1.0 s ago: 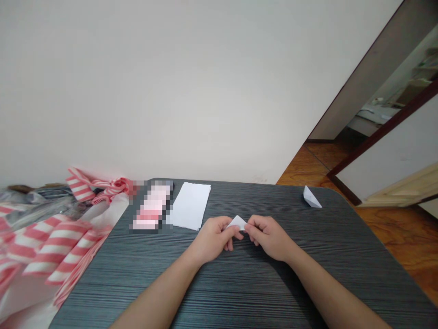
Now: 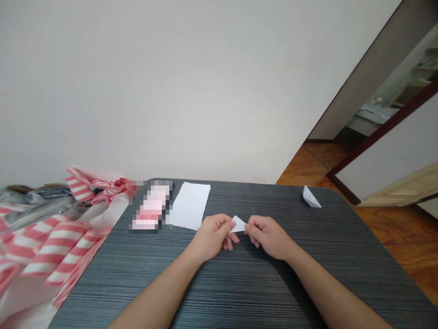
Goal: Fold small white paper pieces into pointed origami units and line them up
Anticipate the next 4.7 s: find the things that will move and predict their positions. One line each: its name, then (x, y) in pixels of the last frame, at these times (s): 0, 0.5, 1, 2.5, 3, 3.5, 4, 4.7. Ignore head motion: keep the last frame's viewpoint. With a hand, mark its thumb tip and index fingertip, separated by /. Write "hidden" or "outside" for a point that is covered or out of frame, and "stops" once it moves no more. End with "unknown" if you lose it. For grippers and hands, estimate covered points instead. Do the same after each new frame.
left hand: (236, 221)/(237, 230) (236, 220)/(236, 229) (238, 225)/(237, 239) (244, 238)/(240, 230) (243, 235)/(240, 227) (239, 228)/(240, 222) (237, 227)/(237, 214) (240, 230)/(239, 232)
right hand: (246, 227)/(250, 237) (245, 229)/(245, 237) (245, 229)/(242, 227) (242, 233)/(240, 229) (243, 230)/(244, 235) (245, 228)/(242, 227) (248, 224)/(238, 223) (244, 228)/(240, 221)

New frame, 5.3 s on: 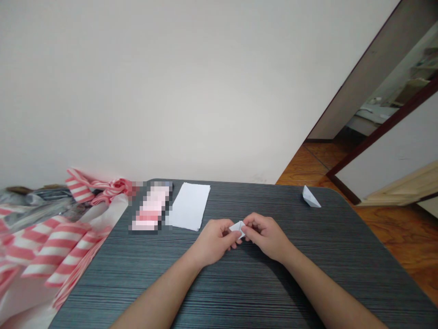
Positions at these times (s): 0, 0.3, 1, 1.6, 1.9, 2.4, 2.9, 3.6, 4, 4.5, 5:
white origami paper boat: (238, 228) (240, 234) (240, 230) (240, 235) (238, 225) (238, 216) (238, 219) (239, 222) (240, 223) (239, 226) (241, 227)
left hand: (242, 232)/(243, 240) (242, 236)/(243, 245) (240, 228)/(241, 240) (239, 227)/(240, 240) (231, 217)/(236, 223) (226, 212)/(224, 214) (228, 214)/(227, 217) (236, 222)/(234, 224) (237, 223)/(235, 225) (238, 229)/(239, 233) (239, 230)/(239, 241)
right hand: (243, 228)/(243, 231) (244, 225)/(244, 234) (245, 225)/(249, 235) (243, 228)/(243, 235) (248, 221)/(247, 225) (255, 215)/(254, 218) (250, 219)/(250, 223) (247, 224)/(245, 224) (245, 227)/(246, 234) (244, 229)/(246, 233) (242, 231)/(242, 239)

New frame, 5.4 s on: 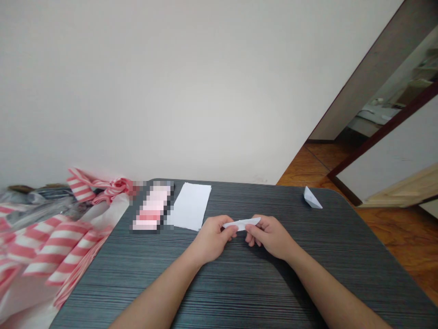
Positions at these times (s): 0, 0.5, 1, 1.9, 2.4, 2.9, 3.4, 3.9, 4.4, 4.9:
left hand: (237, 226)/(236, 236) (235, 223)/(238, 230) (238, 225)/(241, 230) (238, 228)/(242, 232) (238, 231)/(245, 239) (238, 226)/(243, 234) (237, 226)/(242, 234) stops
right hand: (247, 226)/(250, 238) (249, 223)/(251, 236) (249, 224)/(253, 237) (249, 225)/(249, 236) (247, 227)/(246, 233) (247, 228)/(242, 228) (247, 227)/(246, 228) (248, 226)/(245, 230) (246, 226)/(241, 228) (245, 226)/(240, 229)

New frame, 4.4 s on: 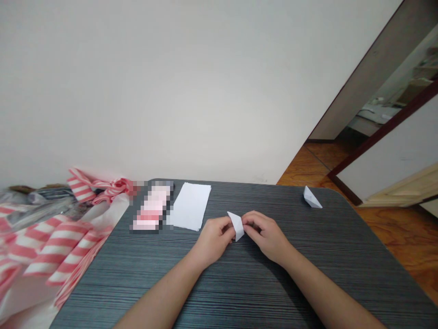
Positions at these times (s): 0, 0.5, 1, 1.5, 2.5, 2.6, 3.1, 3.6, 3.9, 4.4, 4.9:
white origami paper boat: (237, 225) (238, 225) (239, 225) (238, 222) (281, 191) (293, 190) (308, 191) (309, 190) (298, 196) stops
white paper sheet: (190, 206) (190, 206) (190, 206) (190, 206) (190, 206) (190, 206) (190, 206) (190, 206) (190, 206) (190, 206) (189, 196)
left hand: (236, 228)/(238, 237) (238, 229)/(240, 235) (237, 229)/(241, 230) (235, 224)/(242, 222) (243, 225)/(249, 225) (247, 225)/(252, 227) (253, 226)/(257, 229) (248, 225)/(253, 226) (217, 207)/(215, 198) (201, 210)/(200, 210) (201, 210)/(199, 209)
right hand: (246, 227)/(241, 229) (246, 227)/(240, 230) (246, 228)/(242, 232) (247, 228)/(243, 232) (294, 200)/(291, 203) (304, 199)/(303, 203) (317, 197)/(319, 201) (312, 197)/(322, 199) (274, 214)/(270, 206) (261, 220)/(256, 215) (261, 220)/(257, 217)

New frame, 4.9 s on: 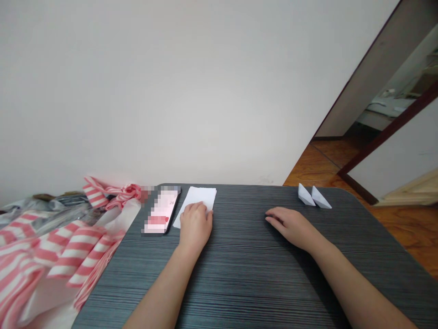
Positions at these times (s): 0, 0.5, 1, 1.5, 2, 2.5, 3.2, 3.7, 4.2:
white paper sheet: (198, 198) (196, 198) (214, 192) (253, 220) (252, 225) (255, 231) (252, 227) (251, 226) (251, 223)
left hand: (210, 211)/(209, 210) (205, 210)/(206, 212) (201, 203)/(202, 203) (242, 219)/(240, 220) (238, 217)/(241, 214) (241, 219)/(239, 214) (242, 220)/(238, 210) (239, 218)/(240, 221) (241, 220)/(241, 225)
right hand: (270, 219)/(265, 217) (270, 220)/(265, 218) (270, 219)/(265, 218) (267, 219)/(260, 215) (267, 223)/(257, 216) (270, 220)/(258, 215) (266, 220)/(260, 215) (262, 228)/(259, 213) (263, 226)/(261, 211)

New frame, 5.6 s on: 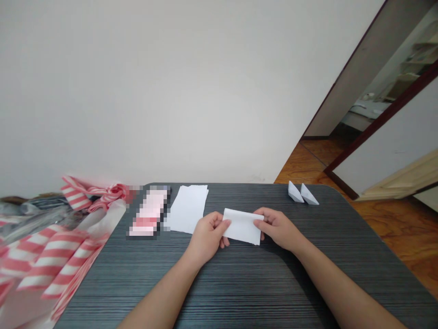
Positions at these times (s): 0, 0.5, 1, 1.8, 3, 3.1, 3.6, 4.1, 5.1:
white paper sheet: (243, 227) (249, 246) (253, 250) (249, 244) (242, 227) (242, 216) (236, 218) (240, 226) (240, 227)
left hand: (230, 220)/(229, 228) (238, 232)/(234, 243) (239, 236)/(234, 246) (236, 228)/(234, 237) (227, 213)/(228, 215) (228, 213)/(228, 212) (229, 216)/(228, 228) (232, 221)/(233, 227) (232, 221)/(233, 218)
right hand: (255, 222)/(251, 222) (246, 231)/(247, 239) (244, 227)/(244, 235) (249, 227)/(251, 237) (255, 223)/(258, 236) (255, 217)/(254, 231) (250, 226)/(250, 240) (250, 225)/(254, 237) (250, 226)/(241, 221)

